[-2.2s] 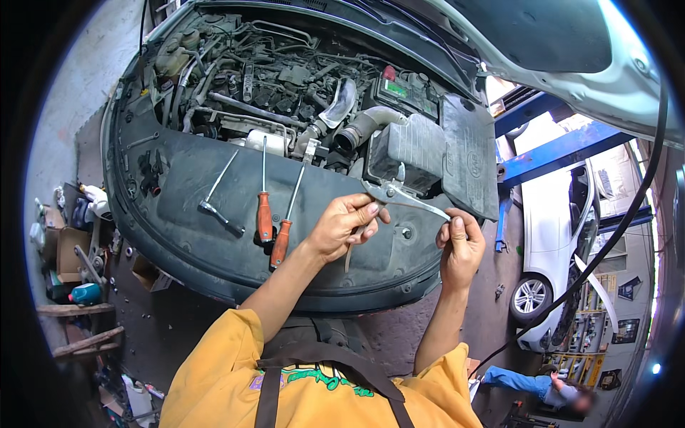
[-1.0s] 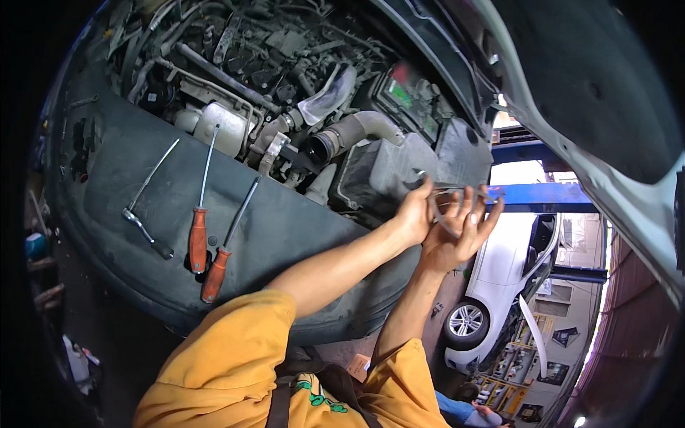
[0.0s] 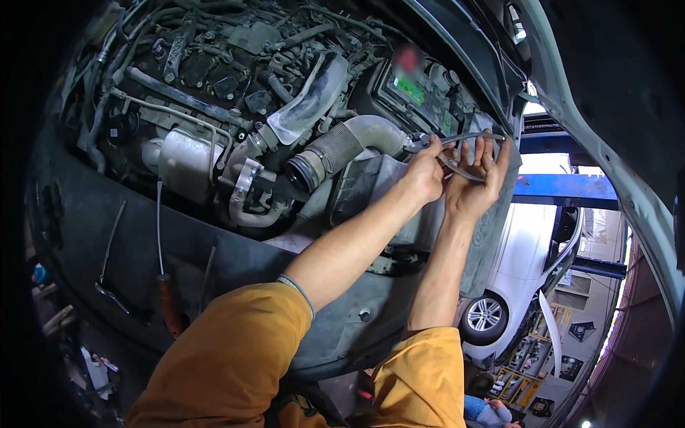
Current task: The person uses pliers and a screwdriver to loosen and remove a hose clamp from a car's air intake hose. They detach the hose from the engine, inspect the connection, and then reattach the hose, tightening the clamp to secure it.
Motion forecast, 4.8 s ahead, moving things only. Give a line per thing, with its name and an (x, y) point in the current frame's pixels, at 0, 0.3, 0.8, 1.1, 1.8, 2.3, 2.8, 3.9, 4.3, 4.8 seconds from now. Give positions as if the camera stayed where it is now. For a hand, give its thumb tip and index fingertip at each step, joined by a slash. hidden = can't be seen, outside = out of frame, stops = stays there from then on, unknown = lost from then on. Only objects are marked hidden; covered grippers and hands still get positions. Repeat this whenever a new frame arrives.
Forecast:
silver slip-joint pliers: (449, 148) (448, 142) (449, 141) (450, 135) (447, 118) hidden hidden (432, 133) (424, 119) (406, 129)
ribbed air intake hose: (345, 141) (345, 141) (345, 141) (345, 141) (345, 141) (345, 141) (345, 141) (345, 144) (348, 146) (339, 154)
left hand: (430, 134)/(451, 146) (431, 131)/(450, 140) (435, 129)/(451, 139) (431, 128)/(449, 138) (448, 135)/(456, 112) (453, 125)/(450, 116) (445, 133)/(445, 114) (383, 150)/(395, 123) (359, 144)/(375, 107) (363, 151)/(361, 104)
right hand: (489, 158)/(504, 139) (494, 143)/(503, 128) (503, 135)/(497, 121) (501, 125)/(491, 113) (497, 90)/(474, 99) (503, 90)/(477, 100) (505, 95)/(473, 105) (504, 92)/(472, 106) (480, 61)/(447, 78) (444, 46)/(421, 68)

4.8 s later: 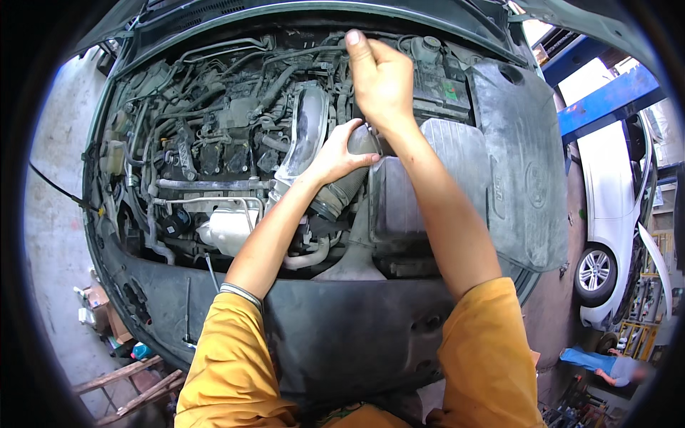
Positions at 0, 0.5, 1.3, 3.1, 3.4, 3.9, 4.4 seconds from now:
silver slip-joint pliers: (374, 129) (375, 121) (416, 108) (345, 335) stops
ribbed air intake hose: (350, 177) (353, 174) (352, 177) (341, 145) (347, 148) (350, 164) (351, 180)
left hand: (377, 161)/(357, 118) (374, 164)/(358, 126) (408, 127)/(406, 104) (339, 169)/(314, 151) (350, 170)/(321, 153) (379, 151)/(395, 116) (379, 142)/(383, 126)
right hand: (348, 33)/(355, 64) (357, 29)/(353, 43) (454, 63)/(435, 66) (353, 169)/(350, 132) (350, 168)/(352, 126) (414, 122)/(417, 110) (416, 122)/(422, 118)

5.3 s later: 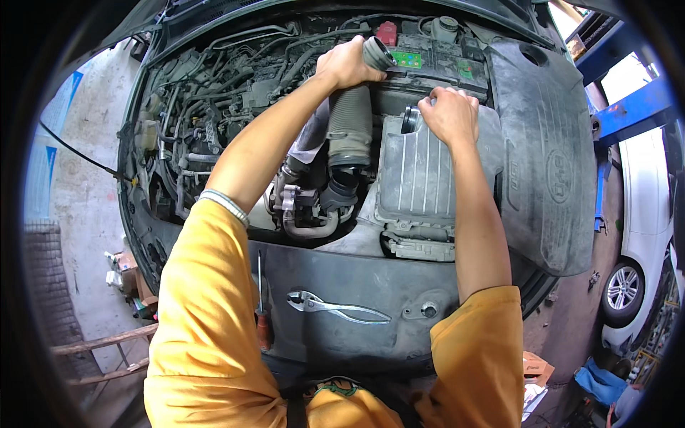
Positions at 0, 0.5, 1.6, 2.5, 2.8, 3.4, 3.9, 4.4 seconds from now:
ribbed air intake hose: (350, 109) (353, 104) (336, 130) (325, 151) (343, 108) (358, 65) (384, 86) (412, 23)
left hand: (385, 79)/(363, 50) (374, 70)/(367, 52) (296, 116)/(303, 105) (305, 111)/(294, 111) (304, 119)/(296, 119) (309, 135)/(309, 137) (308, 118)/(308, 133) (305, 115)/(308, 128)
right hand: (427, 100)/(436, 100) (388, 97)/(409, 91) (333, 146)/(372, 128) (329, 182)/(360, 161) (342, 122)/(382, 105) (367, 83)/(369, 39) (408, 111)/(399, 59) (433, 37)/outside

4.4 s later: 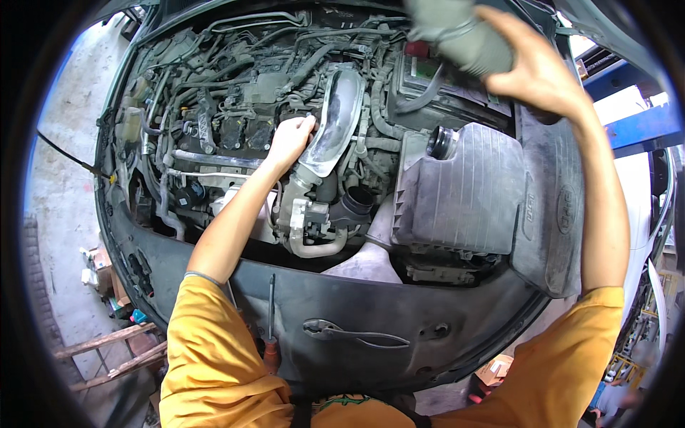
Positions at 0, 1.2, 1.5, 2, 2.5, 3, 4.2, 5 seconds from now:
ribbed air intake hose: (477, 48) (527, 12) (522, 20) (521, 24) (532, 26) stops
left hand: (313, 119)/(314, 133) (361, 295)/(361, 279) (356, 297)/(356, 281) (353, 296)/(356, 280) (357, 291)/(358, 278) (356, 283)/(357, 270) (366, 156)/(363, 130) (336, 146)/(306, 106)
right hand: (492, 67)/(482, 8) (544, 4)/(528, 5) (540, 10)/(530, 14) (529, 26)/(528, 39) (464, 123)/(460, 113) (461, 312)/(462, 303) (451, 320)/(453, 310) (452, 320)/(452, 311)

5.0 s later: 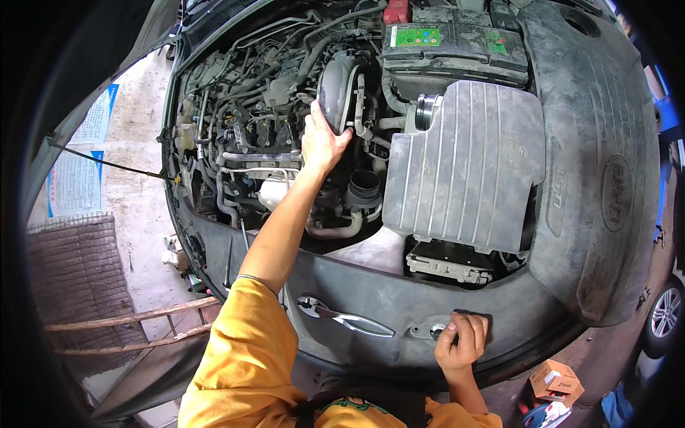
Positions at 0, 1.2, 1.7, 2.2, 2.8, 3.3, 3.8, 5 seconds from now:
left hand: (351, 131)/(313, 100) (353, 127)/(320, 112) (352, 128)/(324, 115) (357, 127)/(326, 117) (360, 127)/(330, 119) (367, 133)/(338, 123) stops
right hand: (454, 324)/(453, 314) (458, 320)/(458, 312) (454, 322)/(454, 313) (460, 322)/(459, 314) (428, 232)/(419, 217) (371, 44)/(366, 46) stops

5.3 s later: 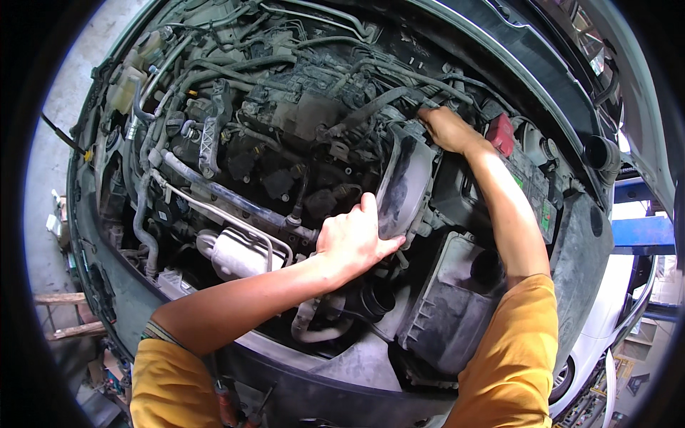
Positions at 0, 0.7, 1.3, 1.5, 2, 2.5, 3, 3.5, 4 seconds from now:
left hand: (401, 241)/(363, 207) (400, 239)/(364, 205) (402, 238)/(370, 207) (404, 237)/(371, 207) (400, 237)/(367, 209) (402, 235)/(369, 206) (398, 234)/(365, 206) (405, 234)/(371, 203) (408, 228)/(369, 194)
right hand: (429, 124)/(420, 120) (402, 116)/(413, 126) (410, 116)/(413, 115) (412, 116)/(412, 115) (402, 114)/(406, 112) (406, 114)/(408, 110) (387, 106)/(404, 99) (410, 112)/(421, 108) unknown

